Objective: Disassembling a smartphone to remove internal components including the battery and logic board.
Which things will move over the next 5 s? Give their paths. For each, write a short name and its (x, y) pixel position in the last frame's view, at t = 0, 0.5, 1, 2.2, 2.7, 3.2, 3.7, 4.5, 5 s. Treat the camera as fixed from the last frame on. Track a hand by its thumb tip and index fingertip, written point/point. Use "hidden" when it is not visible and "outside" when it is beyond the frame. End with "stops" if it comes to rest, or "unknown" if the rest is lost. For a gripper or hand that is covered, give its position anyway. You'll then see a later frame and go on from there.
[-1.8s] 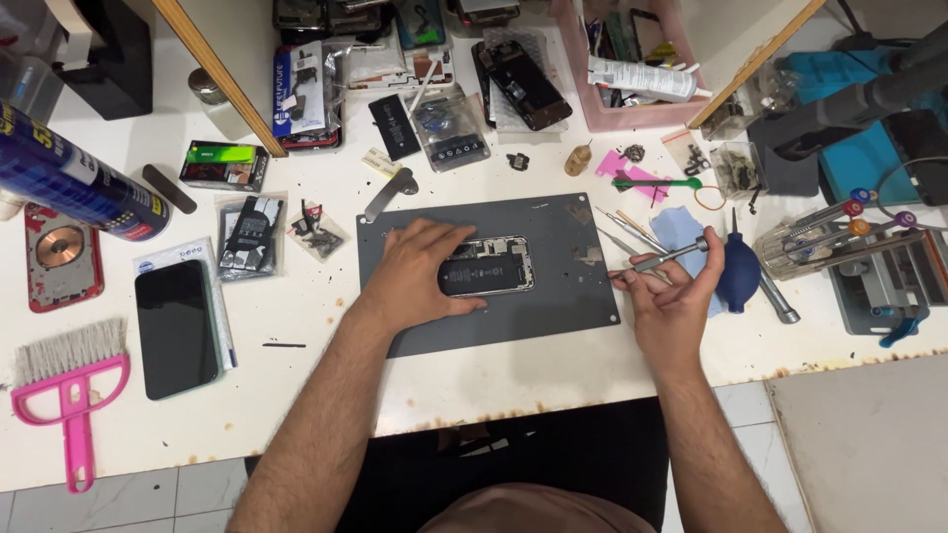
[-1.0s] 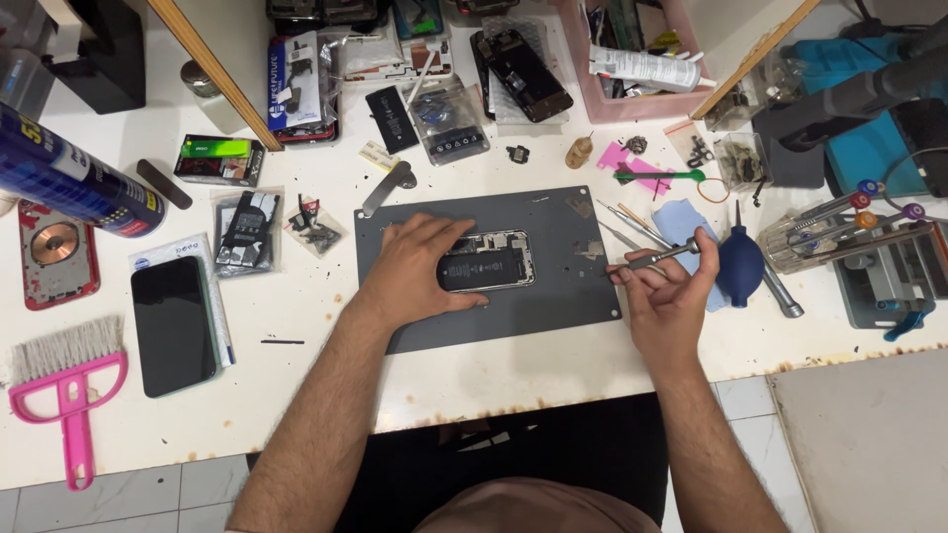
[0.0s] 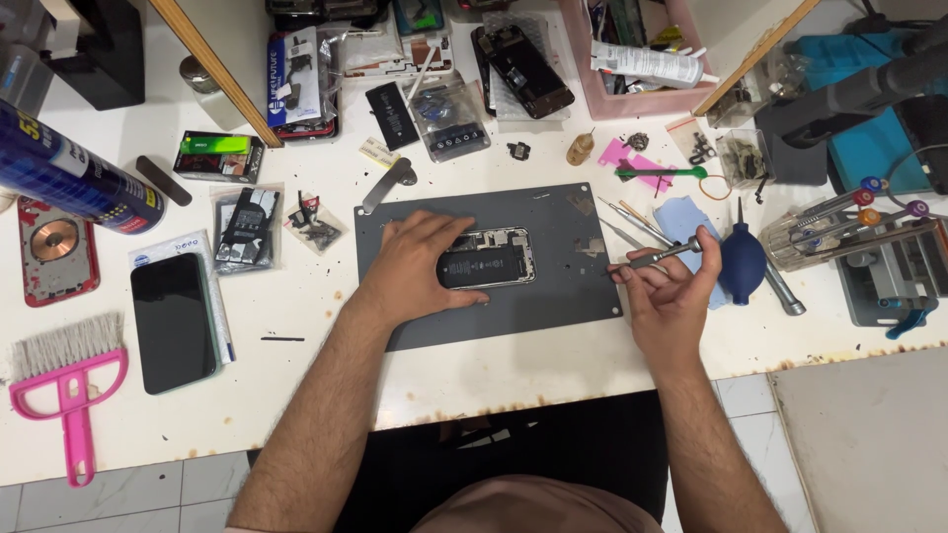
silver precision screwdriver: (662, 253) (665, 251) (531, 193) (501, 218) (498, 222) stops
right hand: (626, 274)/(700, 228) (628, 272)/(710, 226) (512, 223)/(552, 152) (494, 241)/(514, 183) (495, 242)/(509, 188) (493, 245)/(501, 197) stops

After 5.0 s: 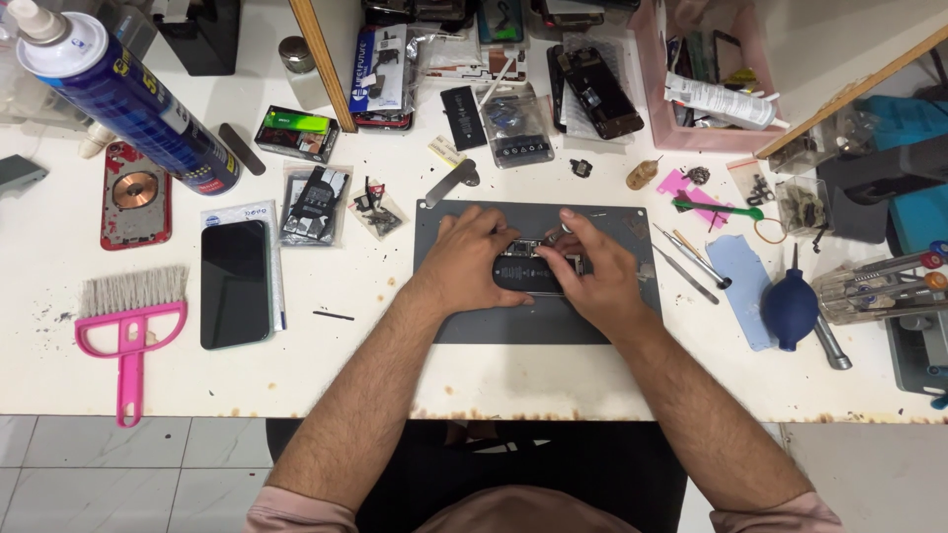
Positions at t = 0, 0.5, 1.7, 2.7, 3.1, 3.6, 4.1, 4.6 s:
silver precision screwdriver: (554, 235) (574, 223) (623, 205) (713, 281) stops
left hand: (527, 304)/(515, 240) (527, 305)/(515, 240) (528, 304)/(517, 241) (527, 303)/(529, 261) (528, 303)/(528, 259) (528, 302)/(531, 232) stops
right hand: (548, 251)/(567, 207) (560, 242)/(595, 190) (593, 224)/(664, 177) (678, 293)/(770, 262) (681, 292)/(769, 262) (679, 292)/(766, 261) stops

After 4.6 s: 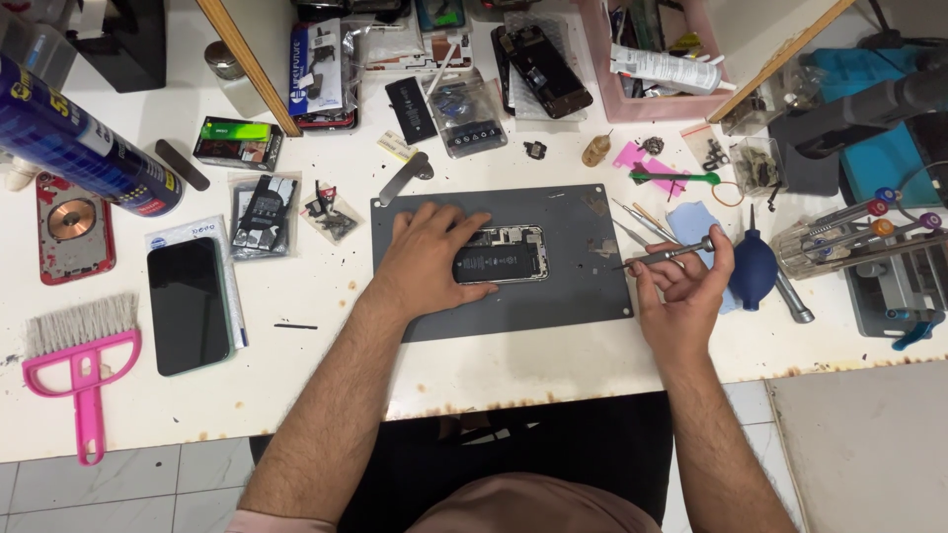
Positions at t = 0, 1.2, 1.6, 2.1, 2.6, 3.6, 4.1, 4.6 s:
silver precision screwdriver: (671, 252) (670, 255) (675, 252) (679, 251) (682, 249) (682, 250) (684, 250) (542, 192)
left hand: (491, 291)/(487, 220) (491, 292)/(485, 220) (490, 291)/(486, 220) (491, 291)/(485, 220) (491, 292)/(485, 221) (490, 290)/(485, 221) (489, 291)/(483, 221) (488, 294)/(468, 224)
right hand: (641, 268)/(714, 230) (640, 272)/(712, 232) (641, 270)/(716, 231) (645, 269)/(723, 229) (647, 266)/(729, 224) (645, 266)/(727, 226) (646, 263)/(736, 226) (525, 216)/(563, 147)

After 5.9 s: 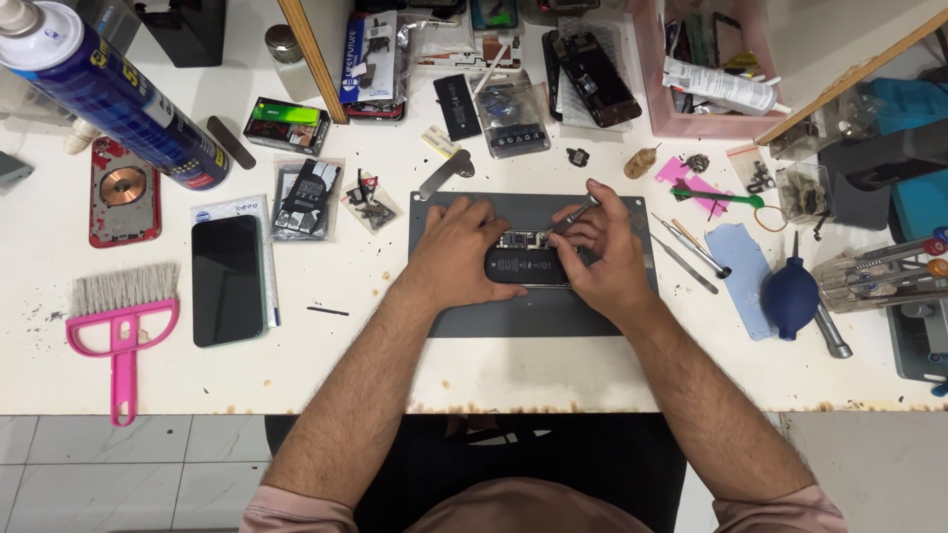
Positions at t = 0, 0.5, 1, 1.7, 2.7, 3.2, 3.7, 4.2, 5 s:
silver precision screwdriver: (572, 218) (560, 224) (561, 224) (567, 225) (561, 225) (720, 241) (717, 254) stops
right hand: (558, 239)/(592, 180) (553, 243)/(571, 196) (553, 237)/(561, 199) (554, 232)/(570, 196) (550, 241)/(573, 191) (679, 258)/(784, 217) (676, 268)/(763, 232) (673, 269)/(759, 229) (671, 272)/(753, 230)

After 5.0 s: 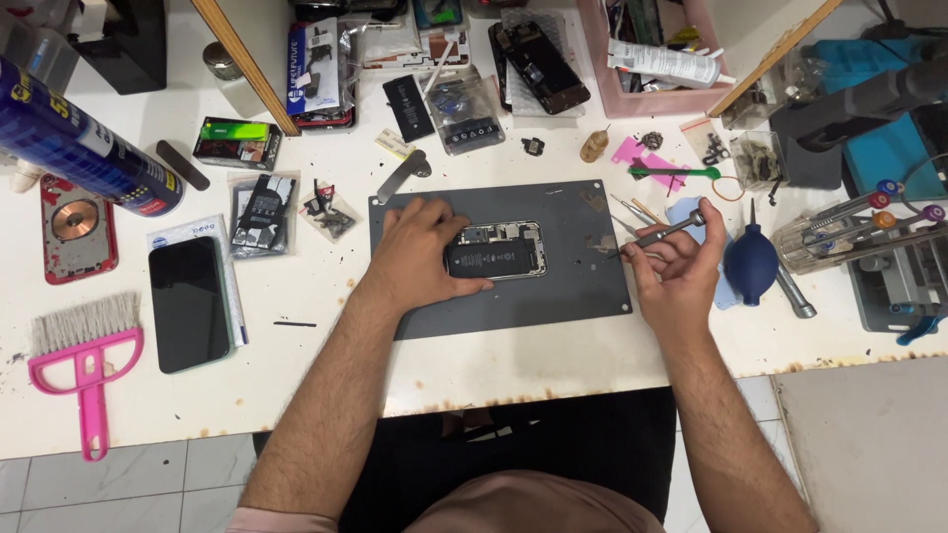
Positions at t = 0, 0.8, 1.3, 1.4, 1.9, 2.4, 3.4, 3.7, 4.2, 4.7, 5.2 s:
silver precision screwdriver: (665, 231) (666, 237) (664, 239) (665, 239) (652, 245) (640, 252) (648, 248) (657, 245) (543, 183) (522, 193) (516, 198)
right hand: (631, 251)/(702, 202) (634, 257)/(704, 211) (634, 258)/(700, 213) (634, 256)/(700, 214) (629, 261)/(681, 220) (630, 266)/(665, 230) (628, 263)/(674, 225) (632, 263)/(689, 221) (528, 211)/(566, 138) (514, 218)/(538, 158) (511, 220)/(530, 161)

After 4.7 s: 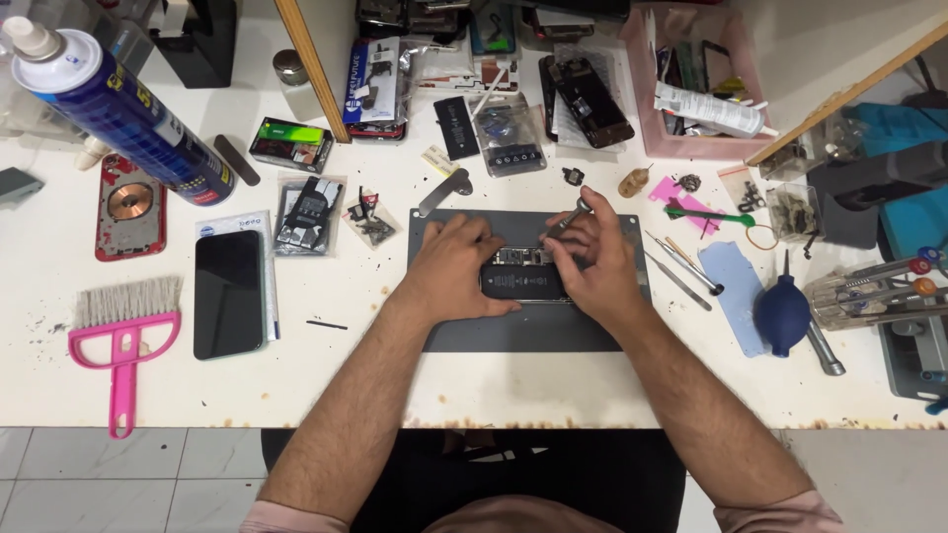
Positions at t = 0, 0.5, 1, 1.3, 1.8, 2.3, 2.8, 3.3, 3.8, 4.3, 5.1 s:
silver precision screwdriver: (566, 221) (560, 224) (554, 227) (550, 232) (559, 231) (556, 227) (566, 226) (703, 184) (797, 174) (638, 96) (613, 87)
left hand: (515, 311)/(502, 249) (512, 312)/(501, 248) (513, 312)/(500, 247) (513, 311)/(500, 247) (513, 312)/(500, 247) (514, 312)/(501, 248) (512, 312)/(501, 248) (522, 310)/(500, 244) (481, 226)/(471, 207) (445, 209)/(443, 199) (453, 212)/(457, 201)
right hand: (554, 244)/(586, 188) (551, 245)/(579, 191) (550, 247)/(573, 195) (543, 249)/(566, 199) (551, 239)/(563, 198) (549, 240)/(565, 199) (551, 242)/(589, 191) (686, 193)/(709, 160) (748, 175)/(749, 173) (611, 135)/(627, 128) (572, 134)/(629, 131)

